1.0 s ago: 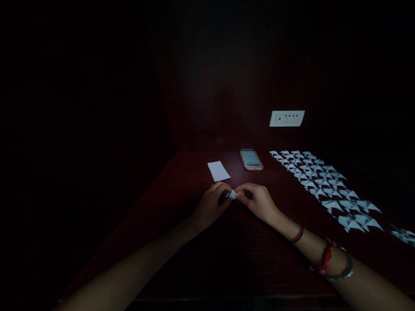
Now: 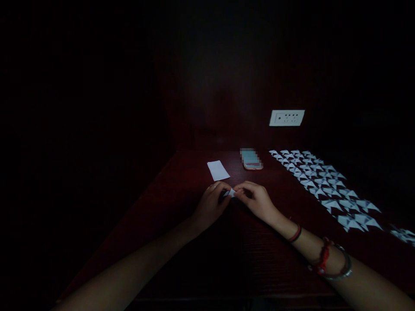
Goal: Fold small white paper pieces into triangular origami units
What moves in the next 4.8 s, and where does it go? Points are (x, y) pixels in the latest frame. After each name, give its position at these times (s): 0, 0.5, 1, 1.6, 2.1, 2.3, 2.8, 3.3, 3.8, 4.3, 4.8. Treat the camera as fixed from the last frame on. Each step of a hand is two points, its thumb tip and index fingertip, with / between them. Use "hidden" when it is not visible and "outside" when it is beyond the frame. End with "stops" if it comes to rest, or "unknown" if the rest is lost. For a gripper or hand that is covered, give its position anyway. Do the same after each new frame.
small folded white paper: (231, 194) (232, 195) (234, 197) (234, 197) (234, 199) (234, 198) (233, 199) (232, 195) (233, 198) (232, 202) (235, 203)
left hand: (230, 196)/(233, 192) (230, 196)/(233, 194) (231, 196)/(232, 193) (231, 196)/(233, 194) (231, 196)/(233, 195) (230, 196)/(233, 195) (230, 195)/(230, 198) (234, 196)/(234, 195) (233, 195)/(234, 192) (227, 196)/(227, 194) (233, 206)/(235, 200)
right hand: (238, 193)/(233, 193) (238, 193)/(233, 192) (238, 193)/(234, 191) (238, 193)/(234, 194) (238, 193)/(235, 195) (236, 194)/(234, 192) (236, 196)/(235, 197) (237, 193)/(236, 196) (237, 192)/(235, 195) (238, 203)/(231, 196) (241, 200)/(234, 198)

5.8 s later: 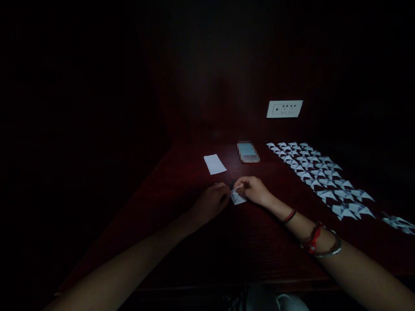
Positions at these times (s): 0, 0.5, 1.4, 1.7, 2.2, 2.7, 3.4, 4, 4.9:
small folded white paper: (237, 197) (237, 195) (233, 195) (232, 195) (231, 197) (231, 197) (230, 194) (230, 190) (229, 186)
left hand: (229, 196)/(232, 199) (231, 193)/(230, 195) (228, 192)/(227, 193) (227, 192)/(228, 193) (231, 192)/(231, 194) (230, 191)/(231, 192) (230, 192)/(225, 186) (229, 187)/(224, 187) (229, 188)/(226, 188)

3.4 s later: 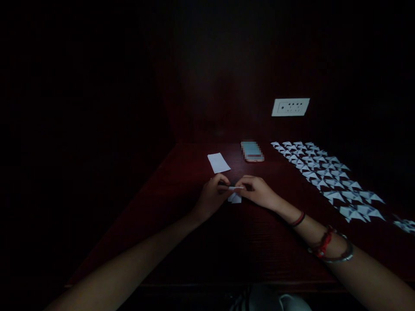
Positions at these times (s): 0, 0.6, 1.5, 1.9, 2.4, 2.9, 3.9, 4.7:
right hand: (238, 191)/(236, 192) (239, 186)/(236, 188) (239, 183)/(238, 185) (239, 185)/(233, 182) (237, 186)/(236, 186) (238, 186)/(235, 187) (239, 185)/(236, 186) (237, 190)/(235, 189)

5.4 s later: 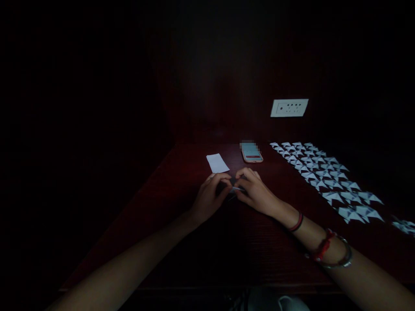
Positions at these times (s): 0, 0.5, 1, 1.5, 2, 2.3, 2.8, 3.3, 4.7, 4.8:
small folded white paper: (235, 189) (234, 188) (235, 189) (235, 188) (236, 189) (235, 189) (231, 196) (232, 202) (234, 197) (234, 196)
left hand: (230, 187)/(231, 181) (231, 188)/(230, 177) (231, 189)/(234, 178) (230, 188)/(233, 179) (231, 188)/(234, 181) (228, 186)/(230, 178) (227, 190)/(228, 179) (228, 198)/(232, 196) (227, 204)/(233, 200) (227, 207)/(233, 203)
right hand: (238, 191)/(235, 191) (238, 188)/(236, 189) (237, 190)/(236, 189) (237, 191)/(235, 188) (238, 191)/(238, 188) (240, 188)/(240, 186) (240, 191)/(232, 182) (240, 202)/(235, 205) (243, 189)/(239, 191) (244, 189)/(242, 192)

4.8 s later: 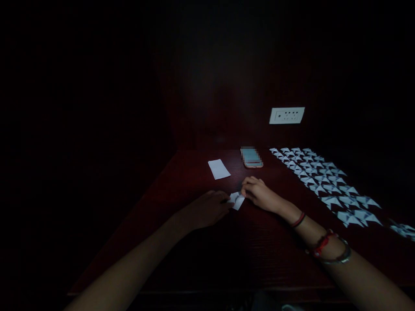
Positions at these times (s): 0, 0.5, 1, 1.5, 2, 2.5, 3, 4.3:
left hand: (230, 211)/(236, 207) (230, 213)/(236, 207) (232, 205)/(233, 205) (234, 202)/(235, 189) (233, 200)/(234, 180) (232, 201)/(233, 183) (232, 200)/(234, 183) (230, 195)/(233, 195)
right hand: (246, 193)/(244, 197) (253, 198)/(243, 200) (252, 198)/(244, 198) (245, 196)/(243, 182) (243, 192)/(243, 181) (241, 192)/(239, 185) (241, 194)/(238, 182) (237, 200)/(233, 198)

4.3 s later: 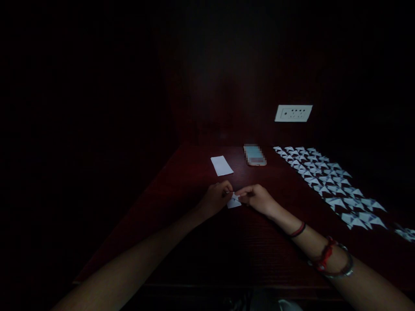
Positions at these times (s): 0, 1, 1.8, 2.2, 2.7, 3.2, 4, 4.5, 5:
small folded white paper: (234, 200) (234, 187) (235, 190) (234, 191) (234, 191) (230, 193) (240, 197) (244, 199) (246, 200)
left hand: (232, 193)/(234, 193) (236, 189)/(237, 189) (235, 189)/(238, 188) (234, 186)/(238, 187) (232, 184)/(233, 184) (229, 184)/(228, 182) (234, 200)/(240, 197) (239, 207)/(244, 202) (237, 205)/(246, 201)
right hand: (239, 198)/(235, 196) (243, 188)/(238, 187) (242, 188)/(237, 186) (239, 186)/(236, 187) (242, 184)/(238, 187) (236, 193)/(239, 196) (246, 194)/(245, 198) (249, 195)/(248, 198) (250, 197)/(251, 200)

